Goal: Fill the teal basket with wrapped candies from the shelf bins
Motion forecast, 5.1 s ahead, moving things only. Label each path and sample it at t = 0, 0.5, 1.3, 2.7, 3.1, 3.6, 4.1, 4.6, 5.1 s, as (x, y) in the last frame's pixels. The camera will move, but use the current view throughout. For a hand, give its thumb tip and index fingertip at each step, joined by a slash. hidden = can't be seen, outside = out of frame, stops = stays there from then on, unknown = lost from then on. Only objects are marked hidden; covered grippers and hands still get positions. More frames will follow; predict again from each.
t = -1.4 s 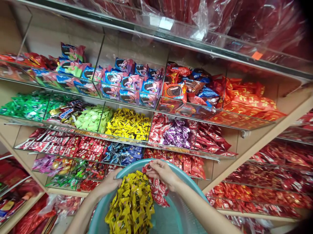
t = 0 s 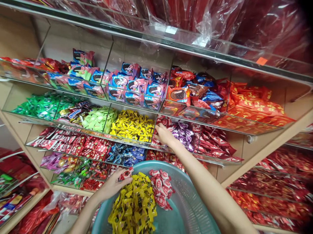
teal plastic basket: (156, 207) (156, 209) (156, 212) (156, 214) (157, 210) (158, 208) (159, 211) (158, 209) (157, 208)
few red-and-white candies: (157, 132) (158, 131) (161, 170) hidden hidden hidden hidden hidden hidden
handful of red-and-white candies: hidden hidden hidden hidden hidden (157, 135) (157, 137) (159, 130) (173, 146)
left hand: (131, 178)/(133, 175) (131, 178)/(132, 177) (131, 179)/(133, 176) (132, 183)/(132, 179) (132, 182)/(132, 181) stops
right hand: (157, 135)/(155, 130) (157, 131)/(155, 129) (163, 171)/(161, 166) (135, 182)/(131, 171) (157, 144)/(153, 141) (154, 141)/(154, 132) (153, 139)/(154, 134) (156, 134)/(157, 128) (176, 142)/(169, 139)

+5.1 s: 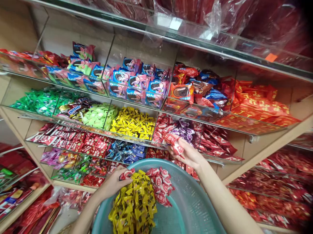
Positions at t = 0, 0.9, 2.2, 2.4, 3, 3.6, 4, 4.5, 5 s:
teal plastic basket: (156, 205) (155, 213) (155, 212) (156, 212) (155, 213) (155, 212) (156, 201) (159, 188) (159, 188)
small bunch of red-and-white candies: (127, 175) (126, 175) (126, 176) (127, 176) (129, 176) (172, 198) hidden hidden hidden
handful of red-and-white candies: (174, 144) (165, 189) (164, 180) hidden hidden hidden hidden hidden hidden
left hand: (132, 179)/(131, 179) (131, 179)/(130, 179) (131, 179)/(131, 178) (131, 180)/(131, 178) (130, 182)/(133, 171) (129, 182)/(131, 164) stops
right hand: (177, 140)/(170, 137) (166, 197)/(162, 186) (162, 171)/(163, 165) (154, 172)/(153, 165) (130, 179)/(129, 172) (177, 200)/(175, 197) (168, 159)/(171, 160) (154, 125)/(156, 117) (155, 125)/(155, 116)

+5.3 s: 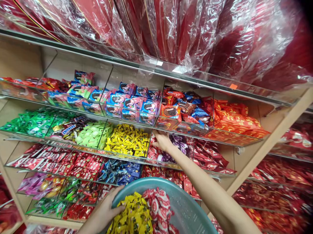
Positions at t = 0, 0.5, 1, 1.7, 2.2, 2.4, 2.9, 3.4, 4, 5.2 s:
teal plastic basket: (157, 213) (159, 215) (156, 225) outside outside outside outside outside (157, 226) (157, 225)
handful of red-and-white candies: (155, 139) (154, 140) (160, 142) (178, 207) (176, 211) (176, 210) (175, 207) (174, 206) hidden hidden
right hand: (153, 142)/(152, 132) (153, 143)/(153, 133) (155, 147)/(159, 138) (178, 219)/(174, 201) (176, 222)/(173, 204) (178, 219)/(172, 205) (175, 210)/(174, 201) (173, 212)/(176, 202) (156, 142)/(161, 135) (152, 153)/(151, 136)

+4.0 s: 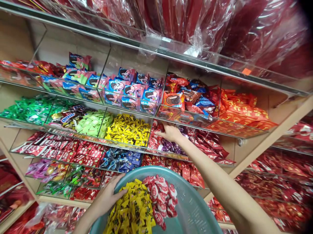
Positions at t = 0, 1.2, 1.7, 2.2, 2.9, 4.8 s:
teal plastic basket: (156, 208) (155, 207) (155, 206) (155, 207) (156, 208) (156, 221)
right hand: (156, 132)/(161, 125) (152, 142)/(151, 126) unknown

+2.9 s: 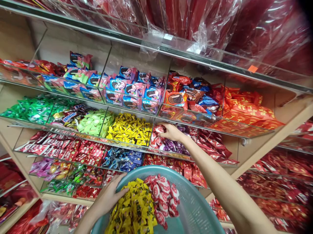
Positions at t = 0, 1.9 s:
teal plastic basket: (157, 208) (158, 220)

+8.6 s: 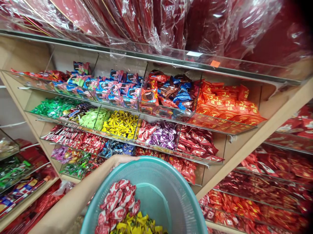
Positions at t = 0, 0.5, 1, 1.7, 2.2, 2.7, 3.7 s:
teal plastic basket: (146, 201) (143, 202) (143, 200) (144, 201) (144, 200) (145, 196) (147, 190)
purple wrapped candy: hidden hidden hidden (171, 142) (145, 174) (138, 185) (138, 185)
left hand: (139, 158)/(139, 168) (135, 160)/(136, 169) (135, 161)/(134, 168) (135, 161)/(135, 168) (136, 161)/(135, 168) (136, 161)/(135, 168) (135, 161)/(133, 165)

